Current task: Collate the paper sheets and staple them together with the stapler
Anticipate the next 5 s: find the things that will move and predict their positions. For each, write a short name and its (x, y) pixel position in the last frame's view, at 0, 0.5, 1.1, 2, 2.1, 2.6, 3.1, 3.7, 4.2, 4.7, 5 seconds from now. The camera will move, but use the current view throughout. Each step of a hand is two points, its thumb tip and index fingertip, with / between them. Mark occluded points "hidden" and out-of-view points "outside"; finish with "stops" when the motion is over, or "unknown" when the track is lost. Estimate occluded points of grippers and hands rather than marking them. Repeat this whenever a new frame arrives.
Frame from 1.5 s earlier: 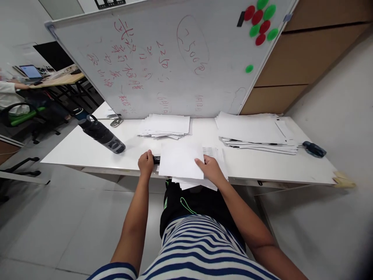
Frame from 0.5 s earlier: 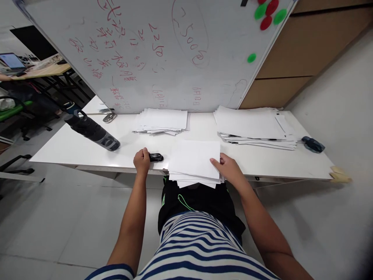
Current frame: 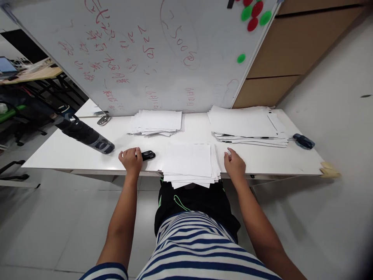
printed worksheet set: hidden (162, 118) (162, 118) (164, 117) (164, 117) (193, 116) (198, 153) (182, 156) (184, 160) (189, 154) (189, 157)
left hand: (137, 149)/(139, 151) (177, 129)/(175, 119) (178, 127)/(178, 121) (178, 127)/(178, 127) (178, 126)/(178, 127) (181, 117)/(180, 120) (163, 146)/(163, 149) (170, 172)/(171, 164) (171, 162)/(171, 159) (178, 162)/(177, 158) (177, 163)/(176, 159)
right hand: (227, 153)/(227, 148) (228, 152)/(226, 148) (228, 151)/(226, 148) (228, 151)/(227, 148) (228, 151)/(227, 148) (226, 151)/(226, 148) (221, 157)/(217, 149) (206, 153)/(208, 142) (207, 159)/(217, 135) (209, 159)/(206, 154) (209, 163)/(205, 160)

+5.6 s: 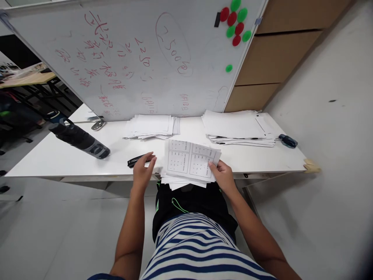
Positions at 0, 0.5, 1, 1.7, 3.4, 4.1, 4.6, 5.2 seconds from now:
black stapler: (138, 160) (142, 159) (138, 159) (142, 162) (147, 162) stops
printed worksheet set: (191, 160) (187, 165) (165, 164) (160, 167) (177, 158) (184, 157) (184, 163) (184, 162)
left hand: (156, 159)/(153, 152) (144, 160)/(141, 156) (141, 161)/(139, 157) (146, 164)/(146, 160) (136, 152)/(142, 158) stops
right hand: (209, 163)/(206, 161) (205, 165)/(201, 164) (181, 161)/(179, 165) (173, 164)/(168, 166) (196, 161)/(196, 166) (205, 161)/(205, 167) (204, 163)/(205, 161) (220, 158)/(222, 155)

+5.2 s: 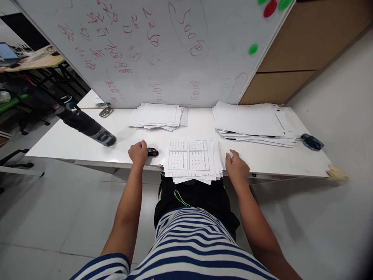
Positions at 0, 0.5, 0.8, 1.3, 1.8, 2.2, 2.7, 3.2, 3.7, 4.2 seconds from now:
printed worksheet set: hidden (161, 111) (161, 111) (161, 111) (161, 111) (161, 111) (162, 111) (170, 108) (196, 136) (190, 154)
left hand: (143, 141)/(146, 148) (169, 120)/(165, 117) (174, 122)/(172, 119) (175, 123)/(171, 118) (175, 121)/(171, 118) (175, 122)/(171, 118) (173, 117)/(171, 119) (169, 107)/(170, 109) (156, 126)/(158, 129) (155, 159)/(159, 151)
right hand: (229, 155)/(231, 151) (228, 152)/(235, 143) (228, 151)/(234, 143) (228, 151)/(233, 144) (228, 151)/(232, 144) (228, 151)/(232, 144) (228, 151)/(232, 145) (229, 151)/(231, 145) (221, 162)/(224, 143) (209, 154)/(209, 147)

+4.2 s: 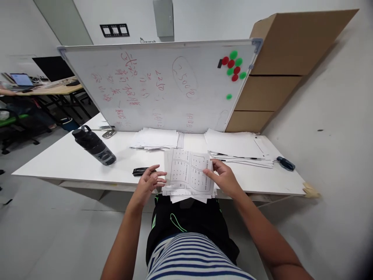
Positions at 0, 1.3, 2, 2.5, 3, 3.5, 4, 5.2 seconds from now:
black stapler: (140, 171) (140, 171) (140, 171) (140, 171) (149, 170) (144, 172) (147, 175) (151, 166)
printed worksheet set: (188, 170) (188, 167) (192, 173) (191, 172) (192, 179) (173, 177) (164, 182) (170, 178)
left hand: (158, 174)/(160, 168) (174, 169)/(174, 167) (181, 173)/(178, 170) (180, 172)/(178, 170) (148, 174)/(145, 166) (145, 175)/(142, 169) (150, 176)/(147, 171) (163, 158)/(160, 159)
right hand: (204, 169)/(203, 164) (211, 163)/(212, 155) (210, 173)/(210, 171) (210, 176)/(209, 175) (212, 179)/(212, 177) (188, 176)/(187, 174) (177, 181)/(177, 175) (177, 189)/(179, 179)

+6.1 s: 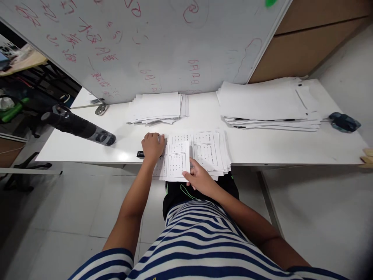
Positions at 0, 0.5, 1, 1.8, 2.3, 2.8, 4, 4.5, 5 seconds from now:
printed worksheet set: (174, 158) (168, 160) (178, 155) (196, 146) (196, 151) stops
blank white paper set: hidden hidden hidden hidden hidden (156, 103) (173, 107) (201, 139) (212, 159)
left hand: (163, 136)/(160, 136) (134, 137)/(143, 134) (143, 140)/(148, 151) (143, 140)/(146, 151) (139, 131)/(139, 133) (172, 118)/(171, 108) (172, 111)/(163, 113) (195, 157)/(196, 157) (198, 167)/(196, 155)
right hand: (182, 172)/(184, 156) (183, 163)/(183, 150) unknown

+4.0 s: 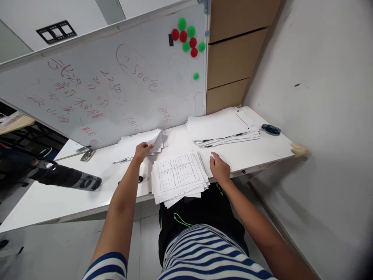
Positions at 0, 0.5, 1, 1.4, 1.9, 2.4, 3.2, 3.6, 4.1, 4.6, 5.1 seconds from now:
blank white paper set: (154, 142) (175, 163) (190, 178) (183, 178) (184, 183) (180, 195) (184, 191) (199, 183) (198, 178) (180, 174) (176, 174)
single white paper sheet: hidden hidden hidden hidden hidden hidden (172, 155) (141, 141) (150, 148) stops
left hand: (154, 145)/(147, 148) (173, 178)/(174, 178) (180, 188)/(177, 177) (176, 178)/(166, 162) (175, 179)/(176, 177) (176, 175)/(178, 168) (155, 154)/(155, 153) (137, 133)/(136, 130) (165, 169)/(157, 156) (158, 185)/(161, 183) (160, 186)/(157, 179)
right hand: (212, 158)/(212, 153) (201, 172)/(196, 163) (206, 178)/(202, 173) (203, 182)/(196, 174) (202, 183)/(196, 176) (203, 183)/(197, 176) (205, 177)/(204, 174) (219, 181)/(219, 176) (218, 178)/(218, 171) (199, 175)/(199, 169) (192, 177)/(193, 165)

